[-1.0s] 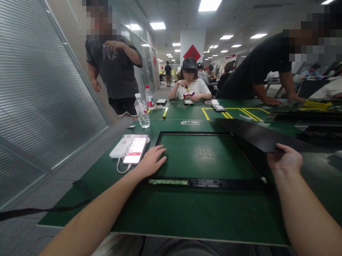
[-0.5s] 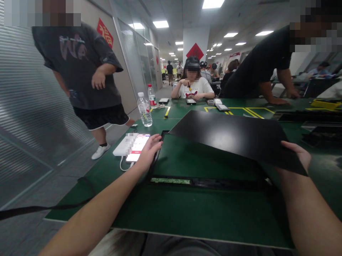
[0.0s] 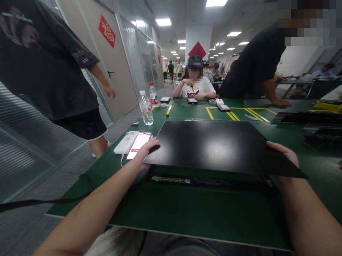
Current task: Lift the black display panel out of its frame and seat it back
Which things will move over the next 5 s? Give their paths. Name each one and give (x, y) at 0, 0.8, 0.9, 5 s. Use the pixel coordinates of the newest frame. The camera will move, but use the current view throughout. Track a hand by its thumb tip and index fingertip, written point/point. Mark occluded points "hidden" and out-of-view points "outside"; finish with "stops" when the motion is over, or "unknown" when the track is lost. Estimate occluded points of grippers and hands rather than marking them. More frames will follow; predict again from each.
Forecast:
black display panel: (214, 146) (195, 145) (196, 146) (202, 153)
left hand: (160, 141)/(163, 138) (154, 139)/(158, 128) (156, 140)/(159, 131) (164, 148)/(162, 141)

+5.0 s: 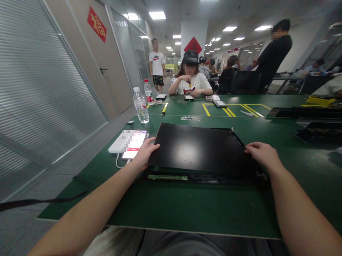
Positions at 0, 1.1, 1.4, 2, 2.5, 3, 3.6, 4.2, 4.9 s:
left hand: (161, 146)/(159, 139) (160, 150)/(160, 144) (160, 151)/(160, 146) (160, 151)/(160, 146) (160, 152)/(160, 147) (163, 162)/(167, 149) (161, 174)/(169, 157) (160, 172)/(172, 158) (159, 171)/(172, 161)

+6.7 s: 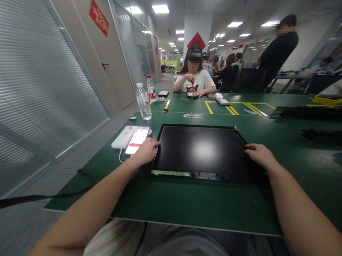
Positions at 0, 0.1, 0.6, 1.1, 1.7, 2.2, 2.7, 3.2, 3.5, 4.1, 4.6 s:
left hand: (154, 148)/(160, 145) (154, 148)/(160, 145) (155, 148)/(160, 143) (155, 148)/(162, 142) (154, 149)/(162, 143) (157, 145)/(160, 136) (162, 143)/(159, 134) (164, 146)/(162, 136) (164, 145)/(162, 135) (164, 144)/(162, 134) (165, 140)/(163, 129)
right hand: (246, 150)/(243, 148) (246, 150)/(243, 148) (247, 151)/(243, 148) (252, 154)/(242, 148) (251, 154)/(243, 148) (251, 154)/(244, 148) (252, 154)/(244, 148) (251, 153)/(245, 148) (250, 153)/(244, 148) (249, 152)/(244, 149) (247, 150)/(244, 147)

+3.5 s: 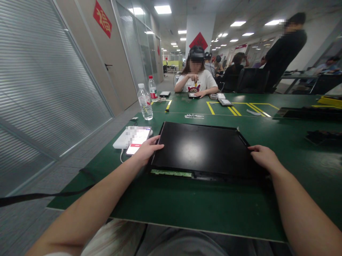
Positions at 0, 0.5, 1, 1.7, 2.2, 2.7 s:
black display panel: (204, 147) (203, 148) (201, 144) (204, 141) (215, 139) (212, 140)
left hand: (165, 146)/(163, 136) (165, 145)/(164, 135) (166, 141)/(164, 130) (161, 137)/(160, 127) (161, 138)/(162, 130) (161, 136)/(163, 132)
right hand: (252, 155)/(246, 150) (251, 154)/(246, 150) (250, 151)/(246, 149) (258, 143)/(254, 141) (272, 135)/(259, 131) (268, 141)/(262, 134)

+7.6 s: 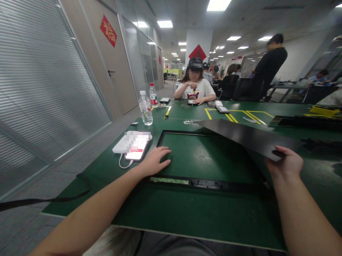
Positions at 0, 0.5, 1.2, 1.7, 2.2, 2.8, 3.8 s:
black display panel: (248, 137) (226, 136) (198, 139) (188, 140) (191, 143) (196, 146) (198, 147)
left hand: (170, 161)/(173, 153) (163, 144)/(164, 138) (145, 135)/(147, 132) (146, 136)/(151, 129) (149, 139)/(153, 131) (156, 144)/(157, 137) (158, 145)/(159, 139)
right hand: (274, 148)/(279, 144) (274, 147)/(271, 140) (246, 152)/(241, 149) (241, 152)/(238, 150) (247, 152)/(246, 144) (250, 152)/(248, 147) (250, 152)/(250, 151)

